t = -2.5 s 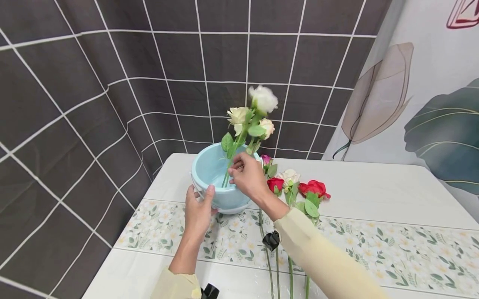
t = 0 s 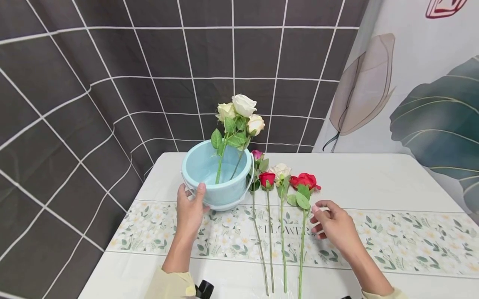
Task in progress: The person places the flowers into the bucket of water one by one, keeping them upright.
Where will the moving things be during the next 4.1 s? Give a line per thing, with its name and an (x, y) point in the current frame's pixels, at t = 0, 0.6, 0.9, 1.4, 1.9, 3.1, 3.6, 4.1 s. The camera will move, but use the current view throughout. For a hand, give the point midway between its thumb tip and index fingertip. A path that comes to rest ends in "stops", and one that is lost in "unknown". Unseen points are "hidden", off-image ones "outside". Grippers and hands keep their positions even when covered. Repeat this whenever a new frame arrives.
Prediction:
large open red rose: (305, 209) (305, 209) (305, 209) (304, 208) (304, 206) (313, 182) (307, 160) (296, 138)
right hand: (318, 206) (312, 224) (307, 231) (304, 234) (307, 231) (310, 201) (303, 181) (290, 164)

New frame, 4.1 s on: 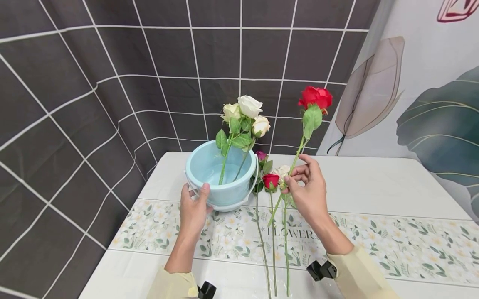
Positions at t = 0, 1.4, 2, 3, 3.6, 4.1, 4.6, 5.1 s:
large open red rose: (305, 141) (279, 98) (274, 89) (251, 143) (258, 147) stops
right hand: (295, 166) (268, 132) (260, 124) (239, 162) (258, 156) (280, 162) (294, 177) (296, 199)

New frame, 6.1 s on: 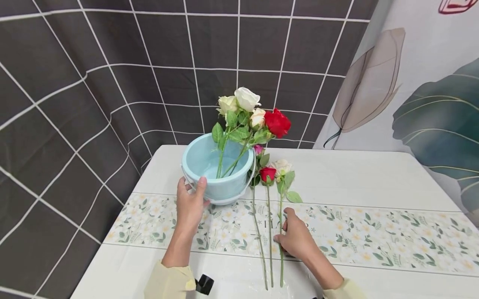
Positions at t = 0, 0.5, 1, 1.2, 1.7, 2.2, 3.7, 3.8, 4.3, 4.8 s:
pale blush rose: (281, 202) (282, 202) (286, 198) (289, 191) (301, 177) (309, 147) (287, 95) (287, 93) (285, 86) (277, 83)
right hand: (283, 224) (287, 225) (290, 219) (293, 214) (301, 199) (301, 175) (273, 131) (272, 129) (269, 123) (260, 121)

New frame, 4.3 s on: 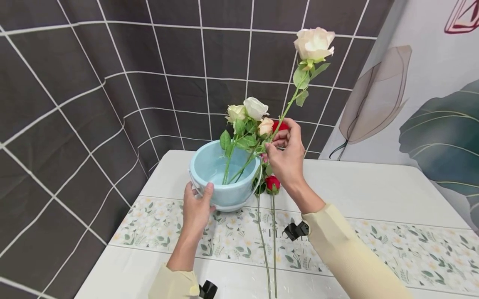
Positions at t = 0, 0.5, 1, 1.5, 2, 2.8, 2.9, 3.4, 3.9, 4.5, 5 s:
pale blush rose: (294, 96) (286, 93) (273, 100) (258, 111) (250, 139) stops
right hand: (277, 131) (269, 128) (258, 137) (248, 150) (248, 158) (270, 169) (272, 172) (279, 186) (282, 204) (278, 221) (276, 229)

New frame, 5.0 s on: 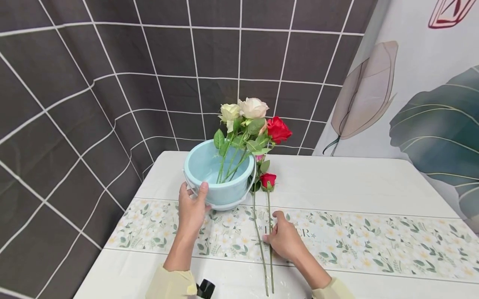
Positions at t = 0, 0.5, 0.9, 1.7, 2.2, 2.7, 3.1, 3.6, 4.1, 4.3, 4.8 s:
small red rosebud: (270, 221) (270, 221) (269, 221) (279, 214) (288, 201) (301, 186) (301, 170) (294, 141) (282, 120) (281, 118) (283, 109)
right hand: (271, 226) (276, 232) (279, 232) (283, 225) (288, 214) (296, 203) (295, 190) (286, 164) (271, 145) (268, 143) (266, 132)

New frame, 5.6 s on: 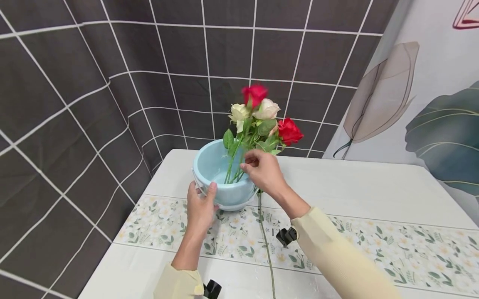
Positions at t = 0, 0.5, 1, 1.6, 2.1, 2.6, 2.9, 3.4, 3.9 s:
small red rosebud: (244, 133) (224, 144) stops
right hand: (246, 159) (251, 157) (278, 159) (303, 173) (303, 187) (291, 202) (285, 209) (273, 222) (266, 231)

